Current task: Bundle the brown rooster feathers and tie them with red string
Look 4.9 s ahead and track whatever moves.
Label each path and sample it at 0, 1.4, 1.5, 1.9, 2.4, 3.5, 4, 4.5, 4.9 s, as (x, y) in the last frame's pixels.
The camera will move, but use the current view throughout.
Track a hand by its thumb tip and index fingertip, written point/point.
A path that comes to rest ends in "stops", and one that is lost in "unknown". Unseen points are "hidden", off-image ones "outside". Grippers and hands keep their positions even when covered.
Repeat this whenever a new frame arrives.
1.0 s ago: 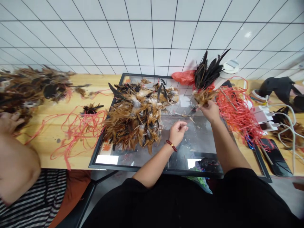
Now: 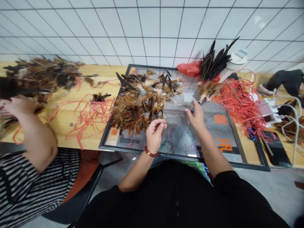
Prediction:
clump of mixed brown and black feathers: (173, 86) (173, 86) (174, 87) (168, 86) (186, 107) (184, 112) (186, 115) stops
bunch of long dark feathers: hidden hidden hidden hidden hidden hidden hidden (181, 111) (178, 102)
left hand: (165, 123)/(164, 122) (175, 108)/(177, 109) (174, 108)/(176, 108) (174, 108)/(177, 110) (174, 106)/(176, 108) (173, 106)/(175, 108) (178, 108)/(177, 100) (184, 111)/(186, 111) (178, 108)/(179, 109)
right hand: (185, 109)/(191, 100) (183, 102)/(182, 97) (176, 98)/(181, 85) (170, 91)/(172, 88) (190, 112)/(193, 111) (185, 108)/(190, 111) (198, 105)/(201, 104) (183, 109)/(186, 108) (202, 101)/(202, 100)

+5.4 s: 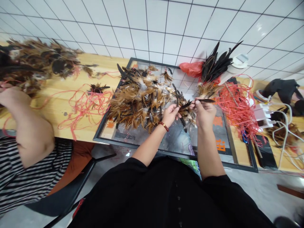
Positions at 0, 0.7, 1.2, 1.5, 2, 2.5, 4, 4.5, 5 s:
bunch of long dark feathers: (181, 103) (170, 92) (171, 91) (172, 93) (186, 98) (175, 95) (173, 93) (174, 94) (170, 92)
left hand: (180, 107)/(179, 108) (174, 100)/(177, 103) (175, 101)/(176, 105) (175, 103)/(176, 106) (181, 107)/(179, 111) (170, 101)/(171, 105) (172, 101)/(174, 104) (176, 102)/(176, 107) (173, 102)/(175, 104)
right hand: (195, 99)/(196, 101) (183, 122)/(184, 122) (184, 124)/(185, 123) (186, 120)/(185, 120) (190, 106)/(190, 105) (182, 118)/(179, 117) (189, 111)/(190, 114) (186, 109)/(186, 113) (194, 112)/(194, 110)

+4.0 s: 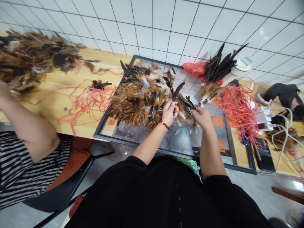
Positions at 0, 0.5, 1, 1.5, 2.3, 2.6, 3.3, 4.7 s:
bunch of long dark feathers: (175, 92) (177, 93) (173, 91) (173, 90) (166, 89) (164, 89) (161, 88) (170, 90)
right hand: (191, 110)/(191, 114) (188, 109)/(188, 113) (195, 112)/(195, 110) (190, 110)/(188, 111) (182, 111)/(183, 114) (180, 117)/(180, 119) (198, 111)/(198, 112) (193, 94)/(197, 98)

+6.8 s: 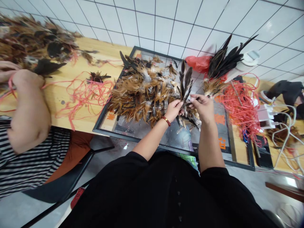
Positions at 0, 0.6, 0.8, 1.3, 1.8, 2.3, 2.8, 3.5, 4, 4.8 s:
bunch of long dark feathers: (185, 84) (180, 83) (176, 83) (175, 86) (185, 89) (170, 87) (169, 87) (170, 85) (173, 85) (176, 83)
left hand: (184, 102)/(183, 106) (181, 99)/(182, 102) (183, 98)/(182, 101) (183, 97)/(180, 102) (191, 104)/(182, 110) (183, 96)/(183, 99) (183, 96)/(182, 99) (183, 97)/(183, 99) (184, 99)/(184, 102) (181, 97)/(182, 100)
right hand: (190, 99)/(191, 97) (187, 104)/(188, 109) (191, 102)/(190, 108) (181, 107)/(183, 108) (186, 98)/(186, 102) (184, 107)/(183, 108) (177, 109)/(177, 110) (184, 111)/(185, 111) (192, 105)/(190, 108) (204, 98)/(204, 97)

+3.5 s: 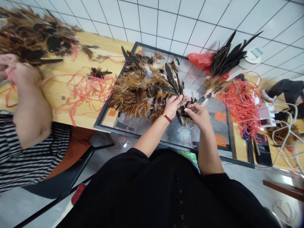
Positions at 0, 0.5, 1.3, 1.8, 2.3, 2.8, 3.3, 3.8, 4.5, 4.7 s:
left hand: (185, 94)/(185, 96) (186, 96)/(185, 99) (183, 94)/(184, 98) (186, 96)/(187, 98) (180, 93)/(181, 97) (188, 97)/(186, 102) (182, 95)/(184, 98) (182, 94)/(182, 97) (175, 90)/(177, 95) (177, 92)/(179, 96)
right hand: (185, 109)/(186, 108) (194, 103)/(191, 106) (206, 95)/(205, 94) (187, 101)/(187, 103) (193, 115)/(195, 117) (186, 103)/(186, 106) (186, 108)/(188, 108) (193, 103)/(195, 103) (187, 103)/(187, 105) (194, 99)/(194, 102)

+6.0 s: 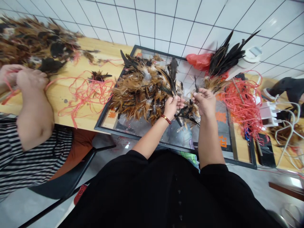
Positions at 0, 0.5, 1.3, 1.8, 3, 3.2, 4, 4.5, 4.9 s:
bunch of long dark feathers: (171, 79) (186, 87) (191, 87) (163, 78) stops
left hand: (180, 94)/(180, 100) (186, 102)/(184, 105) (189, 101)/(186, 107) (174, 89)/(176, 98) stops
right hand: (193, 93)/(198, 90) (188, 94)/(191, 89) (201, 85)/(206, 84) (189, 104)/(191, 108) (200, 110)/(201, 108) (197, 116)/(200, 119) (199, 116)/(201, 114) (189, 112)/(190, 113) (186, 109)/(189, 111)

